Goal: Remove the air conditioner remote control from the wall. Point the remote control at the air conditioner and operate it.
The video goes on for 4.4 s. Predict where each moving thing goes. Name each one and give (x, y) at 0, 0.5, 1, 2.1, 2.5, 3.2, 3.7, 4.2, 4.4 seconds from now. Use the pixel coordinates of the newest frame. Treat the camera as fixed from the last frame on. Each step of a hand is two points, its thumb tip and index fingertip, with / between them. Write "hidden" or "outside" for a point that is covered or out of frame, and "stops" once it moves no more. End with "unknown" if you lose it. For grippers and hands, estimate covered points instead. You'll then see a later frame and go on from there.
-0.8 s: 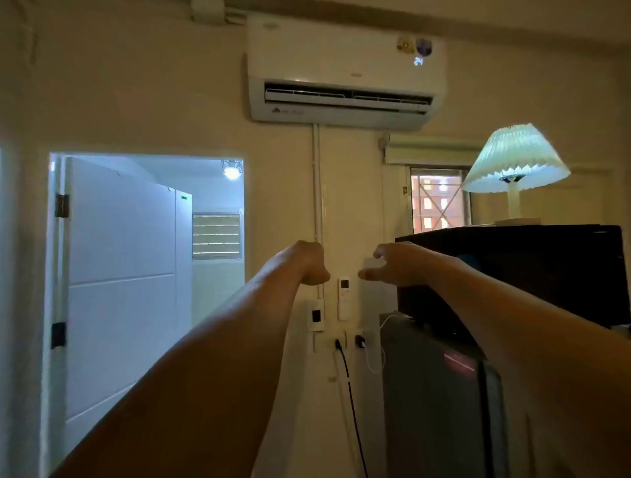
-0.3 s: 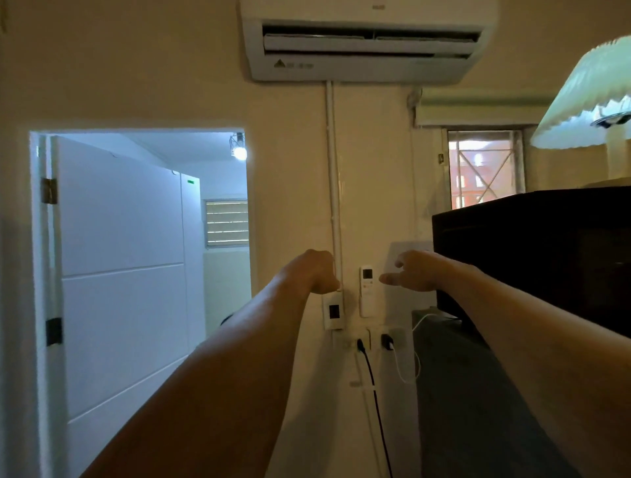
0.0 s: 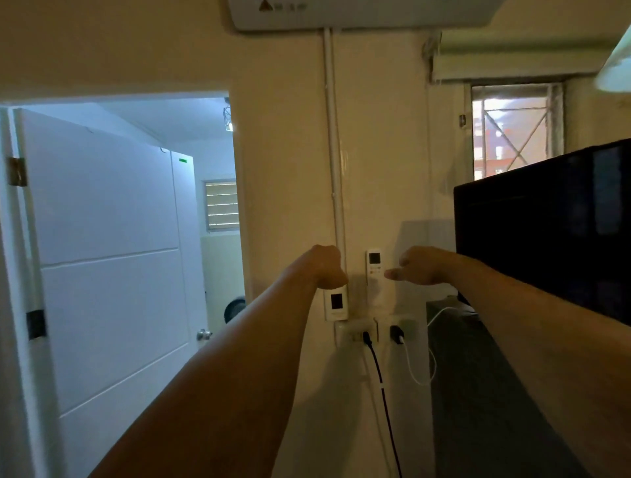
white air conditioner remote control: (375, 276) (375, 276) (371, 272) (373, 260) (378, 238) (360, 212) (367, 186) (406, 129) (419, 114)
left hand: (346, 276)/(336, 260) (364, 285)/(355, 280) (372, 287)/(366, 277) (370, 286)/(368, 289) (370, 242)/(371, 245) (358, 217)/(357, 214) (366, 194)/(364, 190) (404, 135)/(400, 133) (418, 120)/(413, 118)
right hand: (383, 271)/(402, 267) (373, 263)/(398, 277) (366, 246)/(387, 247) (358, 243)/(374, 240) (366, 213)/(383, 212) (364, 221)/(364, 215) (372, 190)/(372, 186) (415, 114)/(416, 121) (429, 98)/(430, 106)

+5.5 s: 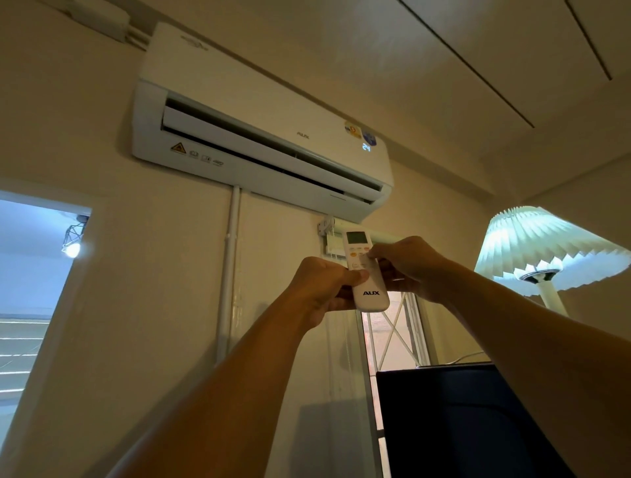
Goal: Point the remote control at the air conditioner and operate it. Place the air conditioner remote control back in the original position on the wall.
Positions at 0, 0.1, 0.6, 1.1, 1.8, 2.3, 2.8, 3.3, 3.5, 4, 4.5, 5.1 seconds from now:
white air conditioner remote control: (365, 270) (364, 270) (363, 270) (368, 263) (363, 268) (350, 285) (309, 328) (271, 392) (264, 423) (266, 465) outside outside
left hand: (366, 273)/(356, 265) (365, 273)/(355, 264) (365, 273)/(355, 267) (369, 266)/(360, 259) (364, 269)/(354, 263) (353, 292)/(342, 288) (309, 343)/(301, 331) (272, 414)/(264, 400) (265, 450)/(258, 437) outside outside outside
right hand: (368, 253)/(369, 260) (367, 254)/(369, 260) (367, 254)/(369, 260) (370, 247)/(373, 254) (366, 251)/(368, 257) (353, 264)/(354, 273) (297, 283)/(318, 296) (256, 353)/(281, 354) (246, 388)/(275, 392) (253, 431)/(276, 431) (250, 449)/(271, 451) (245, 472)/(271, 469)

